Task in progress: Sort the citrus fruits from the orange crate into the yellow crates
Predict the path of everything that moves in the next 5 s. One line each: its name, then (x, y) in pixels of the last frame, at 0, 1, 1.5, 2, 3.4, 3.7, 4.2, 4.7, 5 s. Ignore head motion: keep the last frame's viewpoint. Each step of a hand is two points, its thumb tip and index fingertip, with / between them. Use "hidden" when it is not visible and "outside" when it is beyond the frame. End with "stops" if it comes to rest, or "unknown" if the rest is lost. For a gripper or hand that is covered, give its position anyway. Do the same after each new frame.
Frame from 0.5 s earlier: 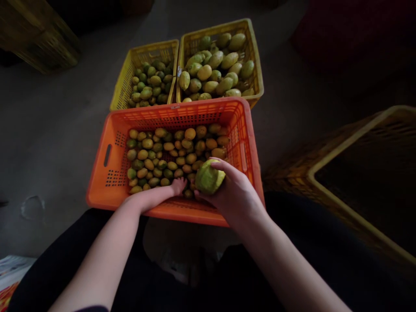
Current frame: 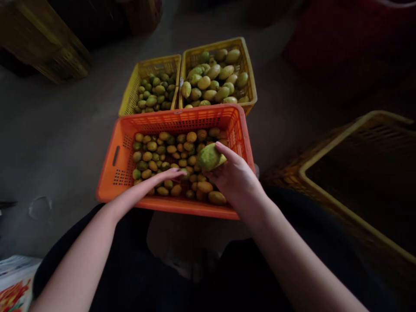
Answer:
wrinkled yellow-green citrus fruit: (211, 158) (170, 166) (170, 169) (187, 163) (184, 168) (185, 157) (183, 164) (185, 165) (173, 175)
round green citrus fruit: hidden (117, 178) (144, 156) (151, 172) (140, 167) (147, 158) (137, 166) (133, 168) (131, 177)
right hand: (217, 143)/(215, 147) (173, 144)/(163, 152) (172, 151)/(169, 151) (187, 140)/(181, 143) (188, 145)/(177, 139) (189, 148)/(180, 135) (187, 151)/(176, 147) (188, 145)/(176, 148) (173, 156)/(164, 152)

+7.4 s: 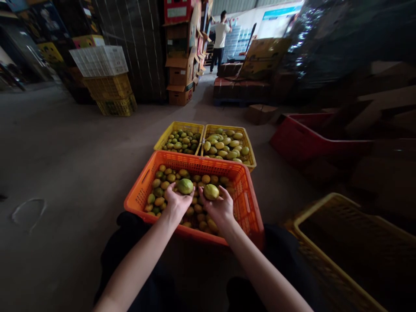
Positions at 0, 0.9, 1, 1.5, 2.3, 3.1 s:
wrinkled yellow-green citrus fruit: (211, 192) (217, 191) (218, 192) (217, 192) (232, 189) (204, 147)
round green citrus fruit: (185, 186) (186, 186) (186, 187) (186, 186) (175, 174) (167, 185)
left hand: (176, 182)/(179, 180) (182, 179)/(185, 171) (181, 179)/(184, 171) (181, 180)/(185, 172) (171, 168)/(179, 164) (166, 176)/(170, 177)
right hand: (216, 187)/(212, 184) (221, 178)/(215, 175) (223, 178)/(216, 174) (222, 180)/(216, 175) (239, 178)/(231, 172) (213, 151)/(209, 152)

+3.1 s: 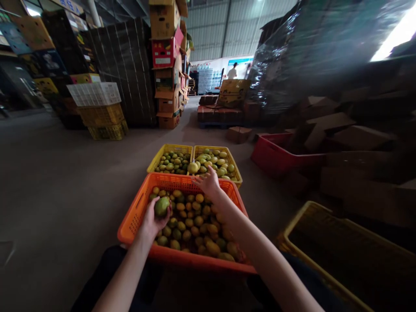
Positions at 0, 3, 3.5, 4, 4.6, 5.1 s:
yellow citrus fruit with green tip: hidden (227, 222) (223, 225) (223, 220) (215, 218) (205, 215)
left hand: (161, 198)/(165, 199) (184, 196)/(186, 200) unknown
right hand: (202, 172)/(199, 173) (224, 208)/(223, 209) (220, 210)/(218, 213) (223, 212)/(223, 212) (215, 206)/(211, 206) (202, 201)/(198, 211)

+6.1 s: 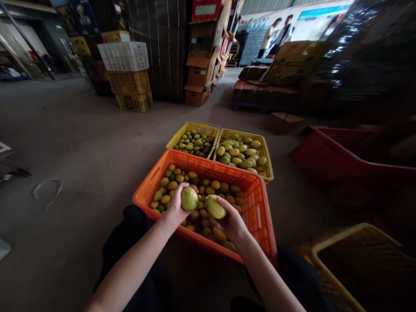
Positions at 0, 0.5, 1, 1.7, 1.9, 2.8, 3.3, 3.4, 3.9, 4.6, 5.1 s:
yellow citrus fruit with green tip: (215, 207) (213, 207) (214, 209) (211, 206) (212, 206) (220, 211) (218, 211) (217, 211) (217, 204) (199, 196) (188, 191)
light green citrus fruit: (189, 198) (190, 200) (192, 199) (191, 197) (190, 196) (197, 205) (196, 204) (196, 204) (195, 199) (199, 205) (205, 209)
left hand: (189, 184)/(193, 188) (188, 188)/(193, 189) (187, 187)/(193, 190) (183, 186)/(188, 188) (183, 185)/(188, 188) (201, 190)/(208, 198) (195, 189)/(203, 197) (195, 189)/(202, 196) (190, 187)/(193, 190) (194, 193)/(200, 189) (186, 178)/(189, 179)
right hand: (214, 196)/(211, 201) (213, 194)/(210, 199) (214, 196)/(211, 201) (211, 193)/(209, 195) (211, 192)/(210, 196) (221, 195)/(216, 200) (219, 195)/(215, 199) (219, 195)/(215, 199) (220, 193)/(216, 195) (197, 207)/(199, 192) (203, 213)/(206, 195)

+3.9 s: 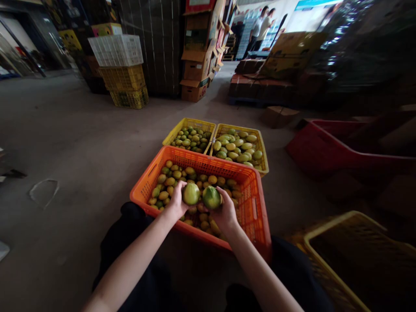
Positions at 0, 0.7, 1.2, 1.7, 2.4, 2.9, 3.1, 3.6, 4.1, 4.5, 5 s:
yellow citrus fruit with green tip: (212, 198) (195, 191) (184, 186) (185, 193) (187, 188) (192, 192) (193, 197) (188, 186) (190, 187) (199, 183) (206, 185)
light green citrus fruit: (191, 193) (195, 199) (200, 202) (204, 194) (207, 197) (220, 201) (219, 205) (217, 195) (219, 198) (227, 197) (238, 194)
left hand: (186, 182)/(189, 185) (189, 188)/(196, 183) (181, 174)/(185, 174) (181, 177)/(189, 173) (182, 181)/(190, 181) (191, 178)/(197, 182) (194, 179)/(199, 190) (185, 176)/(197, 177) (185, 180)/(190, 172) (192, 177)/(198, 169) (200, 177)/(205, 167)
right hand: (215, 187)/(211, 188) (193, 201)/(195, 186) (199, 206)/(200, 189) (199, 201)/(204, 182) (211, 189)/(207, 189) (222, 185)/(215, 188) (220, 187)/(215, 192) (220, 185)/(212, 184) (223, 190)/(219, 184) (235, 189)/(229, 181) (251, 187)/(243, 177)

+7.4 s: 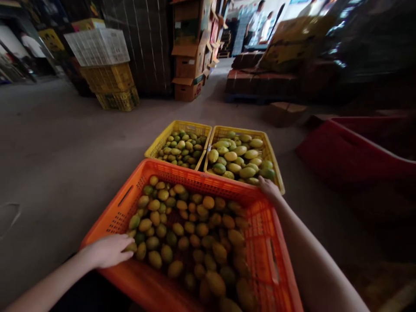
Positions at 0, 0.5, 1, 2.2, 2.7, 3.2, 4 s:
large yellow-green citrus fruit: hidden hidden (219, 230) outside outside outside (209, 292)
small yellow citrus fruit: hidden hidden hidden hidden hidden (200, 236) (151, 263)
right hand: (259, 173)/(254, 177) (230, 226)/(226, 221) (217, 228)/(222, 221) (340, 288)/(311, 277) (349, 302)/(320, 288) (327, 284)/(306, 278) (224, 269)/(212, 265)

